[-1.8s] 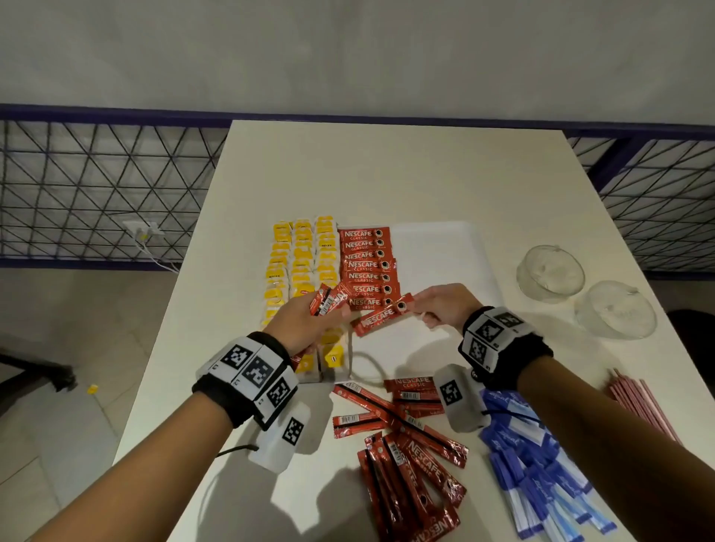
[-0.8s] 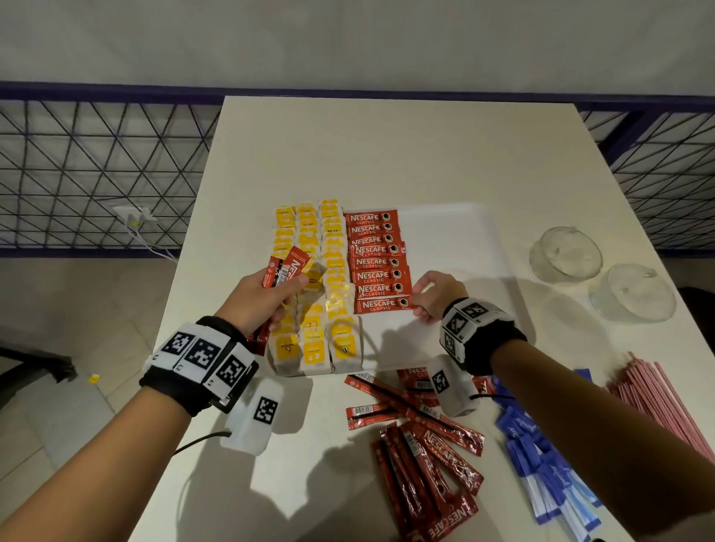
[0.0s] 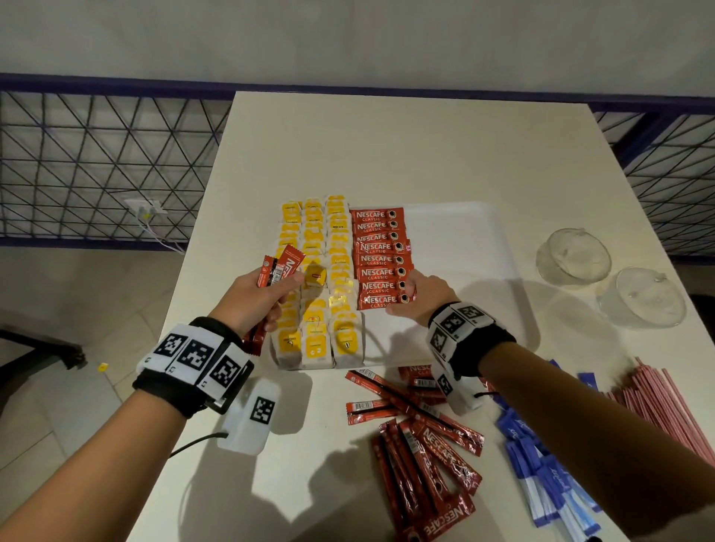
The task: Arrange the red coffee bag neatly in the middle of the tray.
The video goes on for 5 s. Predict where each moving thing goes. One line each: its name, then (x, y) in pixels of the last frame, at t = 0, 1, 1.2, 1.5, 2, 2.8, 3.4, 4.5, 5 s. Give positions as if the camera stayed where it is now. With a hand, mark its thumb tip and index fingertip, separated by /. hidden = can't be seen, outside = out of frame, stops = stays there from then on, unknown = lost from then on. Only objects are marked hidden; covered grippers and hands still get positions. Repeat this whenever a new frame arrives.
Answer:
red Nescafe coffee sachet: (285, 267) (396, 324) (393, 341) (388, 332) (398, 315) (391, 316) (390, 316) hidden hidden
red Nescafe coffee sachet: hidden hidden hidden hidden (317, 338) (304, 337) (309, 341) (399, 312) (392, 307)
red Nescafe coffee sachet: hidden hidden hidden hidden hidden hidden hidden (338, 331) (361, 320)
left hand: (302, 277)/(287, 286) (387, 329)/(376, 348) (397, 319)/(384, 324) (386, 303)/(374, 309) (339, 307)/(343, 314) (326, 317)/(339, 310) (332, 312)/(345, 309) (374, 316)/(379, 303) (401, 294)/(393, 303)
right hand: (384, 306)/(408, 292) (408, 289)/(407, 289) (392, 301)/(394, 302) (381, 334)/(382, 313) (415, 317)/(412, 312) (396, 314)/(419, 322) (416, 297)/(423, 302) (431, 310)/(420, 307) (400, 330)/(410, 329)

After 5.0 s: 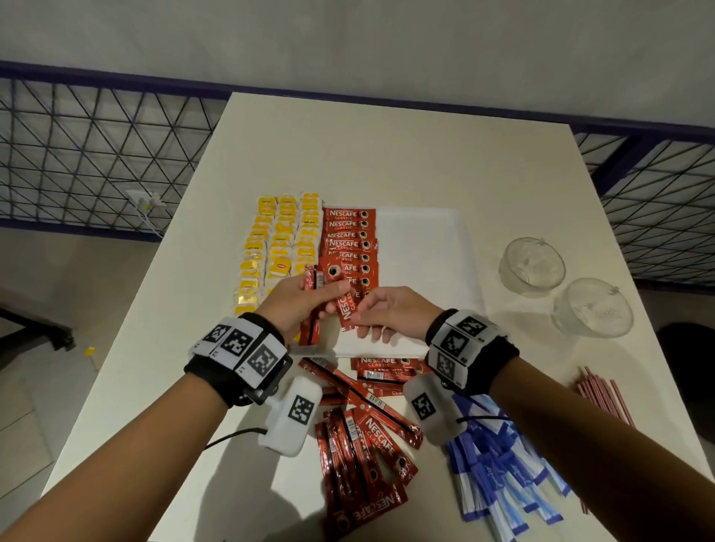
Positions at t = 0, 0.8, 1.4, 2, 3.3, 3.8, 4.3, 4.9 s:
red Nescafe coffee sachet: (342, 296) (365, 333) (359, 325) (358, 322) stops
red Nescafe coffee sachet: (309, 306) (301, 293) hidden hidden (342, 307) (359, 313) (353, 304) (367, 332)
left hand: (351, 284)/(342, 293) (325, 301)/(323, 298) (351, 321)/(341, 305) (349, 320)/(338, 300) (320, 319)/(328, 310) (329, 323)/(338, 304) (359, 308)/(348, 312) (355, 331)/(358, 320)
right hand: (348, 319)/(358, 318) (384, 327)/(384, 328) (370, 324)/(381, 322) (366, 318)/(382, 317) (364, 296)/(362, 301) (379, 314)/(376, 297) (358, 326)/(366, 321) (380, 325)/(383, 325)

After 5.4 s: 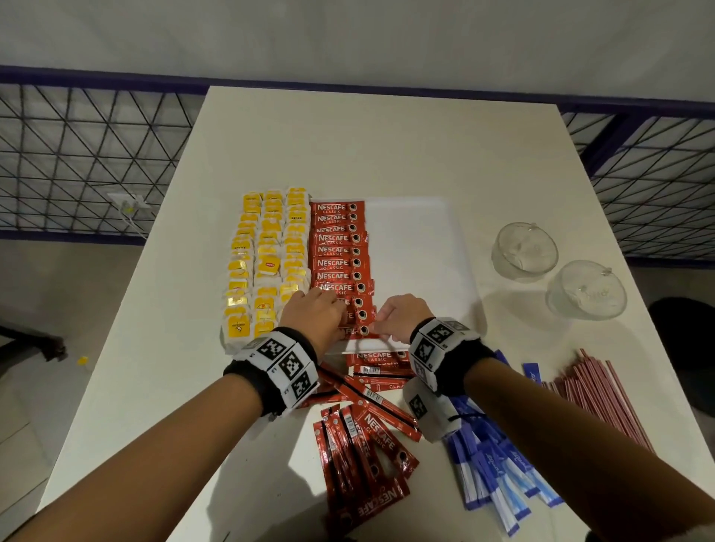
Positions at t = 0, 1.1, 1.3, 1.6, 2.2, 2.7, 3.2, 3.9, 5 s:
red Nescafe coffee sachet: hidden hidden hidden hidden hidden hidden hidden (324, 292) (345, 341)
bunch of red coffee sachets: (363, 383) (352, 396) (351, 392) (349, 376) (338, 328) (320, 322) (313, 317) (272, 309) (280, 313)
left hand: (347, 324)/(344, 306) (333, 397)/(337, 367) (325, 404)/(333, 377) (331, 383)/(329, 365) (367, 340)/(348, 313) (324, 322)/(325, 308) (310, 306)/(338, 304) (305, 281)/(293, 307) (301, 326)/(287, 331)
right hand: (364, 326)/(376, 323) (382, 392)/(385, 375) (383, 396)/(388, 382) (383, 392)/(388, 382) (335, 301)/(329, 293) (311, 300)/(302, 323) (320, 308)/(312, 306) (340, 299)/(332, 290) (366, 334)/(359, 329)

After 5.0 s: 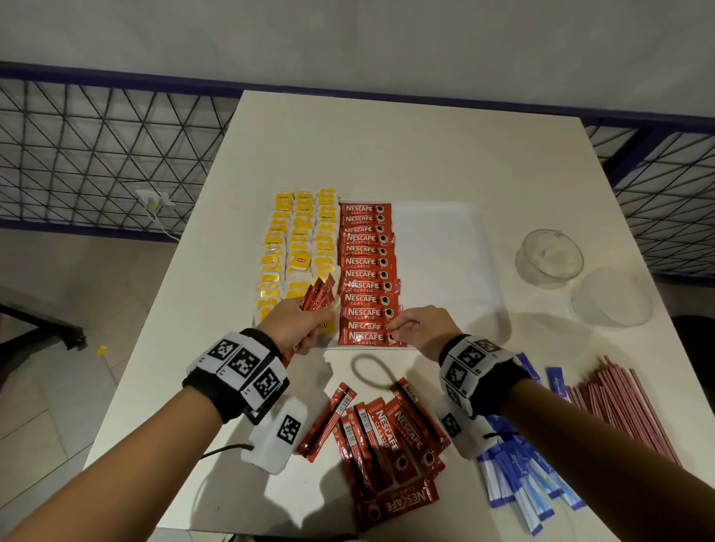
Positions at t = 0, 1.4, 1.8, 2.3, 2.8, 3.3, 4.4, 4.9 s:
red Nescafe coffee sachet: hidden (355, 309) (367, 311) (372, 326) (374, 322) (372, 327) stops
red Nescafe coffee sachet: hidden hidden hidden hidden hidden (360, 268) (346, 232) (368, 202)
bunch of red coffee sachets: (314, 305) (325, 301) (311, 283) (341, 312) (349, 302) (324, 283) (327, 226) (284, 217)
left hand: (333, 319)/(320, 323) (363, 305)/(351, 314) (339, 279)/(331, 292) (357, 318)/(349, 315) (374, 311)/(365, 309) (363, 279)/(364, 297) (352, 239)/(341, 235) (302, 218)/(311, 210)
right hand: (392, 331)/(385, 326) (353, 302)/(361, 293) (386, 315)/(378, 309) (388, 334)/(378, 326) (381, 312)/(377, 301) (368, 260)/(369, 258) (362, 216)/(362, 215) (391, 191)/(392, 195)

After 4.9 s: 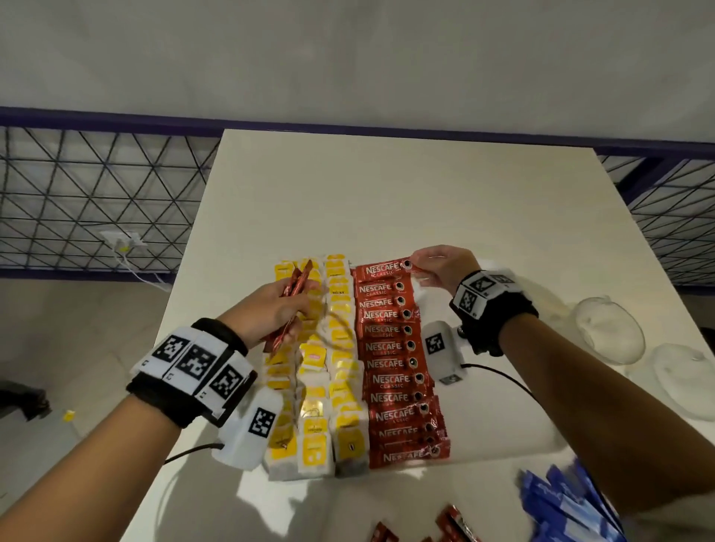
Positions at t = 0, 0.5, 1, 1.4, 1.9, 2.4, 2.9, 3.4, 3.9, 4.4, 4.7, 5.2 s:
red Nescafe coffee sachet: hidden hidden (331, 337) (372, 350) (368, 334) (379, 317) (378, 314) (393, 275) (382, 286) (384, 286) stops
red Nescafe coffee sachet: hidden hidden hidden hidden hidden (344, 304) (342, 299) (323, 309) (312, 305) (317, 331) (357, 339) (384, 358)
bunch of red coffee sachets: (289, 304) (285, 305) (316, 316) (348, 337) (347, 318) (332, 333) (321, 325) (308, 338) (297, 331) (307, 343) hidden hidden
left hand: (312, 306)/(321, 290) (308, 301)/(317, 284) (342, 317)/(354, 332) (394, 335)/(384, 345) (388, 319)/(385, 319) (370, 309)/(374, 315) (362, 311)/(359, 325) (334, 303)/(346, 321) (322, 305)/(333, 316) (328, 306)/(347, 320) (369, 322)/(369, 371) (372, 364)/(372, 337)
right hand: (411, 257)/(411, 258) (400, 266)/(409, 266) (359, 297)/(362, 291) (386, 325)/(391, 311) (386, 339)/(391, 317) (385, 354)/(389, 351) (409, 333)/(406, 316) (421, 282)/(426, 277) (403, 281)/(413, 282) (407, 273)/(418, 271) (383, 303)/(381, 300) (411, 366)/(398, 356)

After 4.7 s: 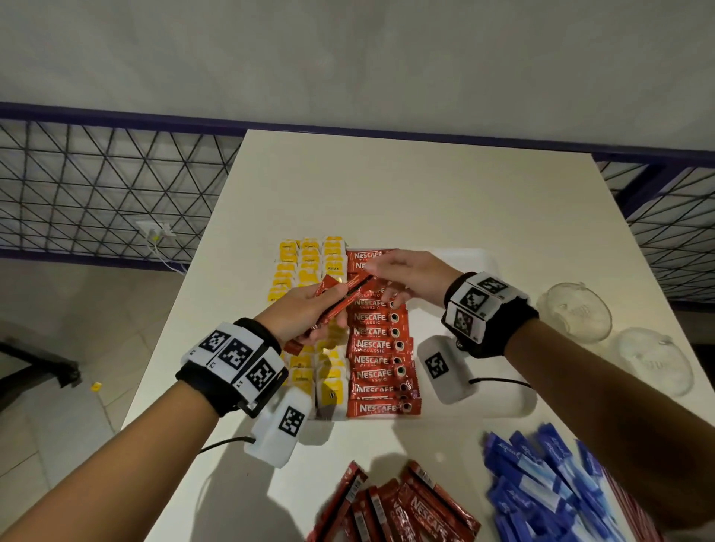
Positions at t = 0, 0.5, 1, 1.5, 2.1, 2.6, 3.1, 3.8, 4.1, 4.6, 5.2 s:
red Nescafe coffee sachet: (341, 300) (362, 315) (359, 313) (386, 269) (376, 277) stops
red Nescafe coffee sachet: (313, 307) (305, 315) (304, 314) (291, 319) (293, 317) (321, 330) (358, 327) (380, 289) stops
pile of red coffee sachets: (394, 510) (394, 510) (394, 510) (394, 510) (394, 510) (394, 510) (394, 510) (394, 510) (394, 510) (394, 510) (399, 525)
left hand: (349, 282)/(346, 321) (349, 316)/(353, 297) (343, 303)/(346, 303) (320, 303)/(315, 315) (322, 297)/(326, 302) (341, 307)/(354, 320) (350, 331)/(348, 344) (313, 346)/(319, 348) (306, 342)/(315, 345) (325, 372)/(317, 391) outside/(354, 458)
right hand: (364, 269)/(365, 269) (384, 322)/(371, 310) (382, 316)/(384, 314) (412, 274)/(413, 274) (395, 276)/(408, 272) (372, 274)/(379, 273) (383, 315)/(381, 310) (405, 289)/(405, 287) (396, 285)/(401, 283) (395, 299)/(404, 299) outside/(420, 467)

